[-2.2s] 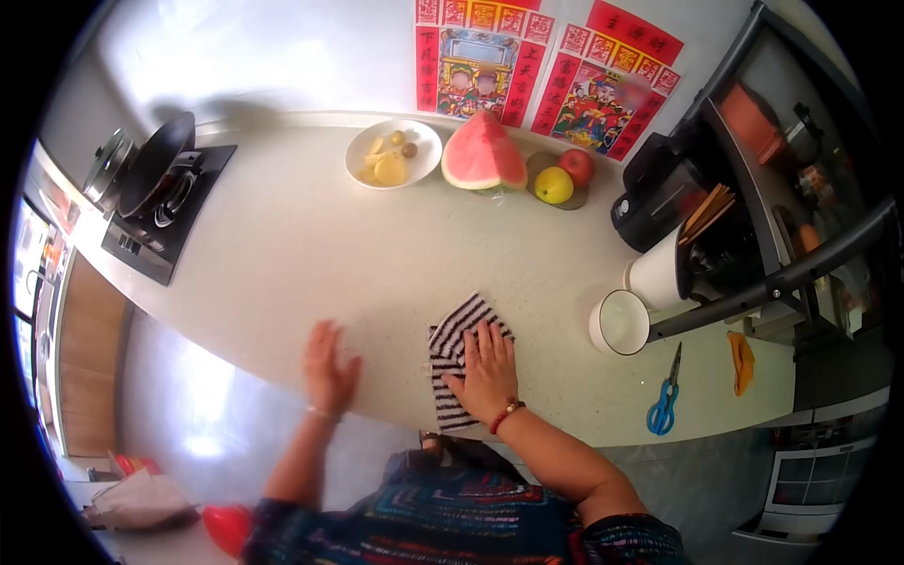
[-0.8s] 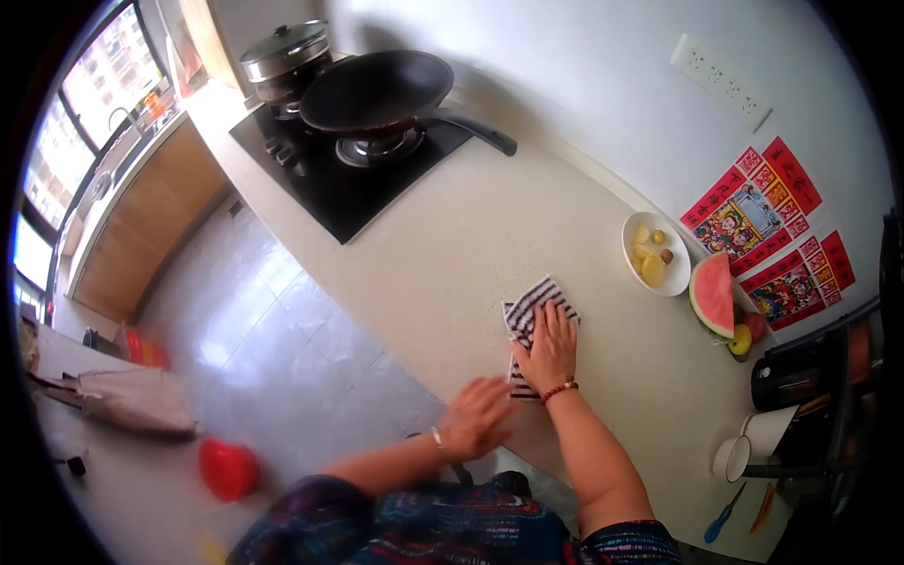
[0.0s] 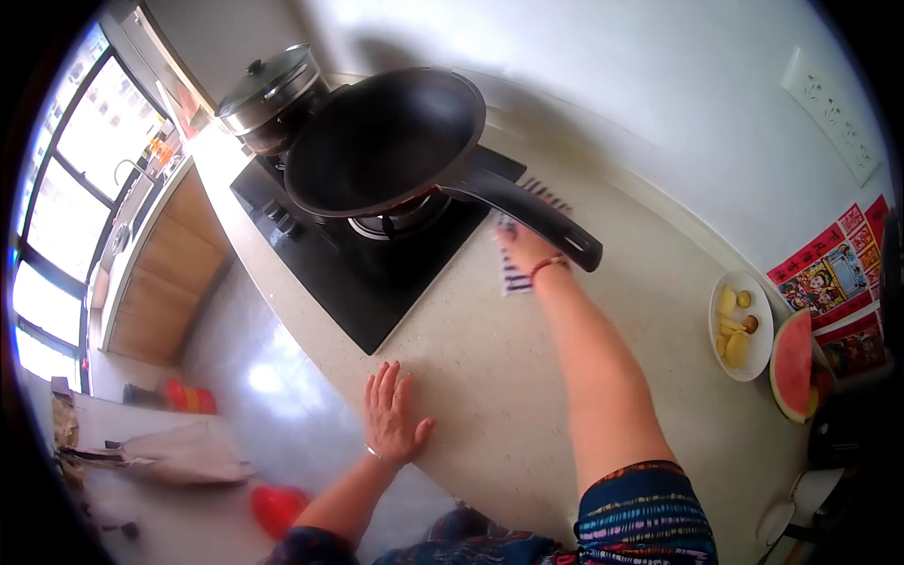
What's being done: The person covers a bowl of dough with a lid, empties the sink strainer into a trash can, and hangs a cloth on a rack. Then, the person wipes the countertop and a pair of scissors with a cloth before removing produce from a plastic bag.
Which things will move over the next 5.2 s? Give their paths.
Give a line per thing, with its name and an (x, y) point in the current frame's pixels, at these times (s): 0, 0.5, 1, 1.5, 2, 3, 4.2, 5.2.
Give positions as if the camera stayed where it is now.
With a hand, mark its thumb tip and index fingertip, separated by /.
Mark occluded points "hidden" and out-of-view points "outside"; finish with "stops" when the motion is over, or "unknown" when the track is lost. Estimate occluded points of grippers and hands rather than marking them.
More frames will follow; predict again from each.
striped cloth: (528, 233) (419, 376) (641, 544) (719, 564) (718, 564) (728, 547) outside outside
white bowl with dark rim: (775, 521) (775, 521) (775, 521) (775, 521) (777, 502) (791, 460) stops
blue-handled scissors: (759, 563) (759, 563) (759, 563) (759, 563) (759, 563) (759, 563) outside outside
left hand: (436, 417)/(409, 376) (431, 459)/(422, 402) (532, 541)/(554, 528) (755, 540)/(759, 519) (768, 506)/(763, 495) outside outside outside
right hand: (507, 231)/(528, 202) (406, 407)/(408, 389) (621, 546)/(651, 528) (706, 564)/(728, 551) outside/(728, 551) (711, 562)/(724, 548) outside unknown

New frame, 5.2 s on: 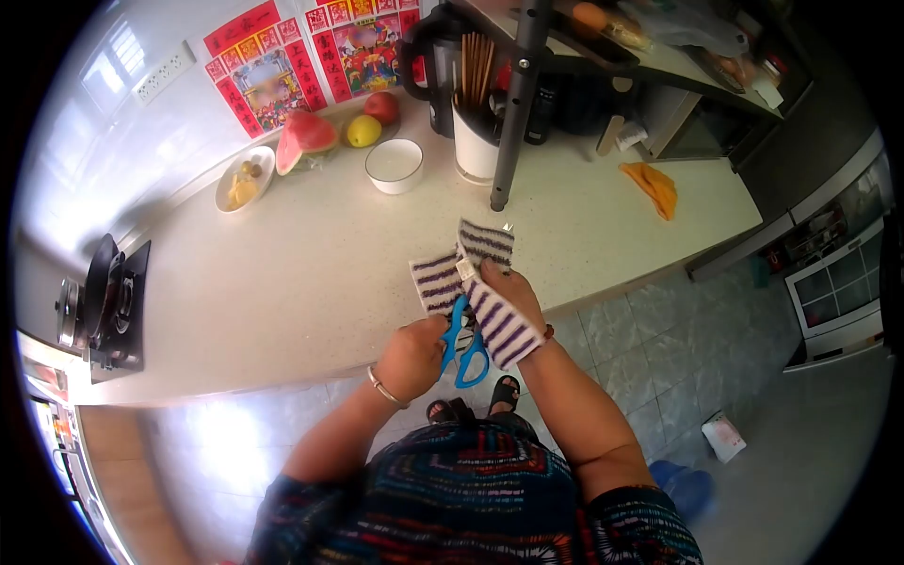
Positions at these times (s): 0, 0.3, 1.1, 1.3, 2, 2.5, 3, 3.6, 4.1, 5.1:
striped cloth: (477, 290) (491, 276) (508, 292) (506, 293) (528, 280) (509, 283) (510, 253) (398, 258) (556, 225) (632, 224)
blue-handled scissors: (463, 333) (463, 322) (460, 317) (456, 315) (445, 301) (458, 303) (287, 354) (281, 362) (338, 284) (416, 282)
left hand: (437, 341)/(443, 333) (426, 340)/(429, 336) (413, 356)/(417, 352) (410, 347)/(412, 339) (402, 323)/(413, 315) (402, 331)/(420, 333) (254, 397)/(267, 393) (254, 407)/(268, 406) (323, 317)/(322, 305) (374, 179)/(361, 192)
right hand: (487, 256)/(468, 272) (501, 243)/(481, 259) (489, 261)/(487, 260) (496, 256)/(492, 255) (526, 242)/(504, 247) (518, 242)/(503, 255) (486, 252)/(505, 228) (369, 277)/(377, 259) (527, 238)/(529, 215) (617, 228)/(619, 208)

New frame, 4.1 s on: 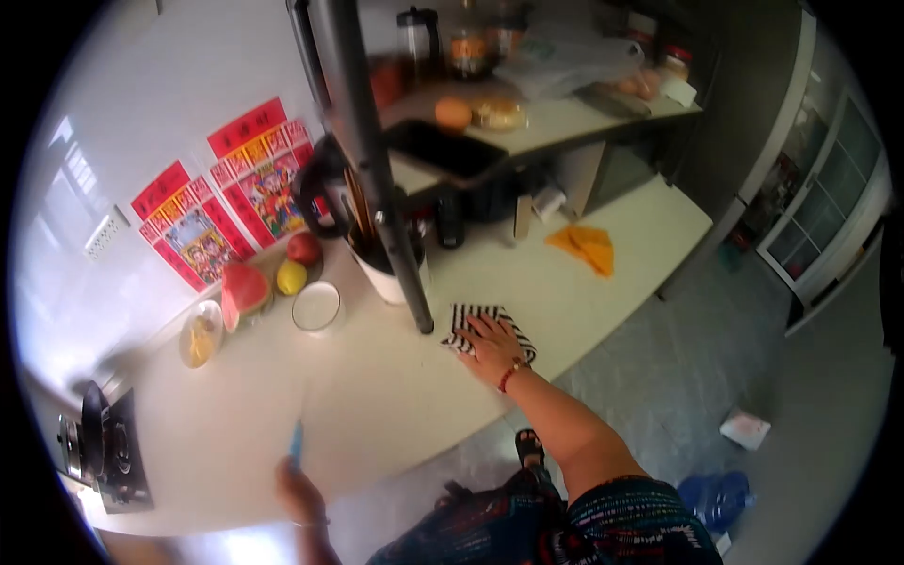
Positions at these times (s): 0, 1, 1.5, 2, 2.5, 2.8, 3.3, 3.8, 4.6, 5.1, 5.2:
striped cloth: (487, 331) (569, 297) (584, 302) (575, 291) (581, 288) (600, 288) stops
white bowl with dark rim: (316, 308) (316, 308) (320, 330) (521, 250) (578, 99) (566, 100) (574, 98) (574, 101) (571, 99) (564, 96) (564, 96)
blue-handled scissors: (298, 435) (366, 420) stops
white plastic bag with green print: (568, 64) (568, 64) (568, 64) (568, 64) (568, 64) (568, 64) (547, 52) (528, 57) (637, 50) (722, 121) (720, 140)
handful of small yellow fruits: hidden hidden hidden hidden hidden hidden hidden hidden (624, 80) (718, 150) (723, 165)
left hand: (292, 467)/(288, 457) (308, 327)/(302, 339) (305, 350)/(308, 355) (478, 282)/(467, 269) (554, 102)/(547, 117) (544, 102)/(538, 118) (550, 102)/(552, 123) (562, 92)/(560, 121) (553, 92)/(548, 116) (621, 103)/(594, 131) (653, 153)/(638, 182)
right hand: (460, 354)/(457, 330) (553, 309)/(552, 287) (567, 319)/(567, 296) (573, 300)/(563, 277) (592, 306)/(578, 280) (640, 235)/(630, 227) (593, 63)/(571, 17) (545, 44)/(540, 44) (649, 32)/(642, 28) (750, 104)/(738, 91) (746, 119)/(733, 106)

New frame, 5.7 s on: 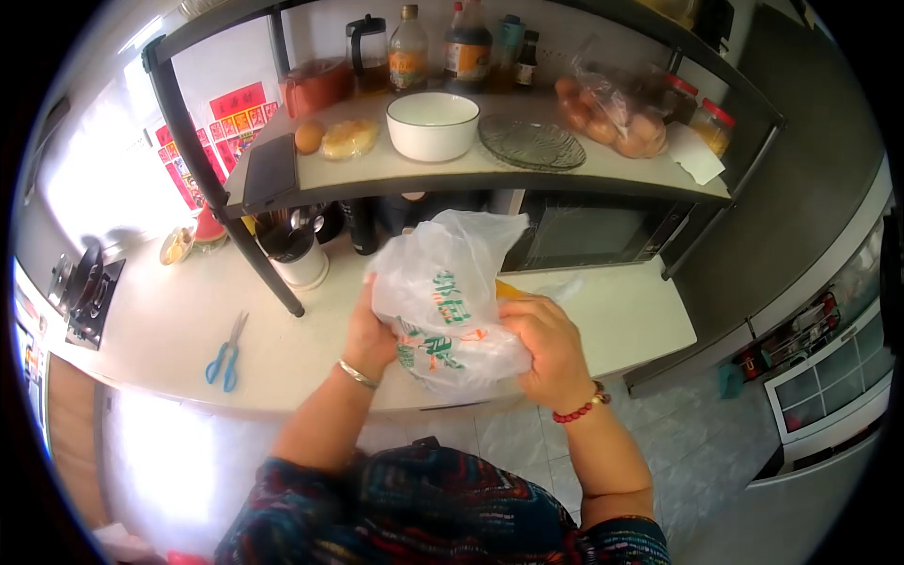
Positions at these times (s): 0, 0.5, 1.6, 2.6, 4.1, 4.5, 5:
striped cloth: (460, 351) (460, 351) (460, 351) (460, 351) (460, 351) (460, 351) (464, 330)
white plastic bag with green print: (449, 304) (418, 306) (411, 301) (455, 344) (236, 340) (298, 342) (366, 333)
handful of small yellow fruits: (428, 294) (351, 306) (336, 269) (411, 278) (385, 355) (443, 356) (460, 366)
left hand: (381, 278)/(409, 269) (344, 278)/(364, 273) (345, 267)/(342, 264) (419, 294)/(401, 267) (183, 345)/(182, 333) (249, 332)/(252, 321) (382, 329)/(373, 304)
right hand: (504, 349)/(505, 322) (502, 311)/(492, 297) (473, 315)/(462, 298) (424, 330)/(411, 311) (401, 333)/(392, 329) (453, 332)/(432, 333) (462, 339)/(455, 334)

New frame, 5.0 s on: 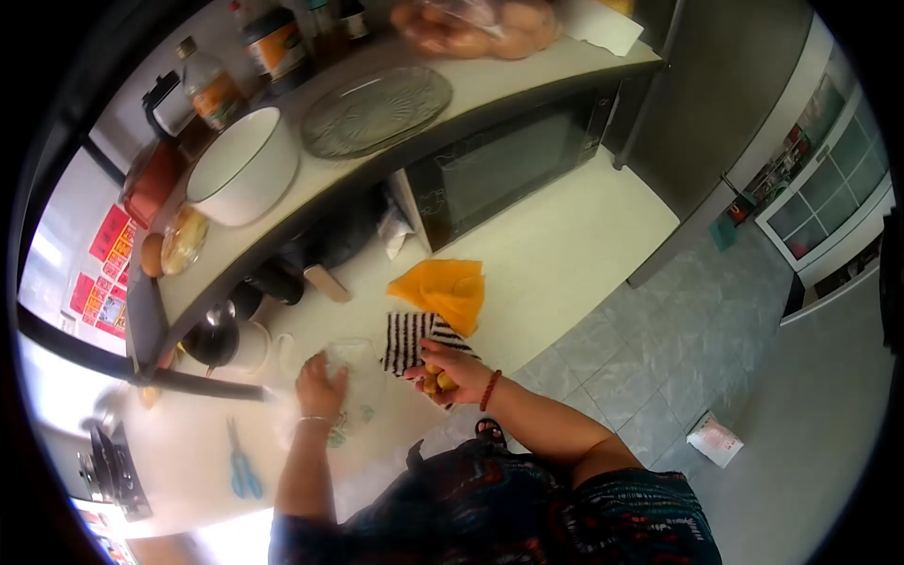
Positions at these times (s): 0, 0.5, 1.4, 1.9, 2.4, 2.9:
striped cloth: (421, 340) (432, 338) (609, 219) (468, 326) (456, 420) outside
white plastic bag with green print: (332, 388) (312, 405) stops
orange cloth: (444, 290) (446, 285) (410, 400) (487, 362) (466, 447) outside
handful of small yellow fruits: (436, 379) (436, 380) (613, 244) (515, 360) (498, 362) (265, 534)
left hand: (345, 374)/(324, 354) (460, 305)/(451, 282) (410, 401)/(401, 374) (470, 371)/(468, 325) (448, 459)/(452, 440) outside
right hand: (423, 352)/(416, 345) (415, 358)/(414, 363) (616, 221)/(612, 226) (495, 331)/(483, 327) (494, 332)/(471, 341) (246, 513)/(242, 524)

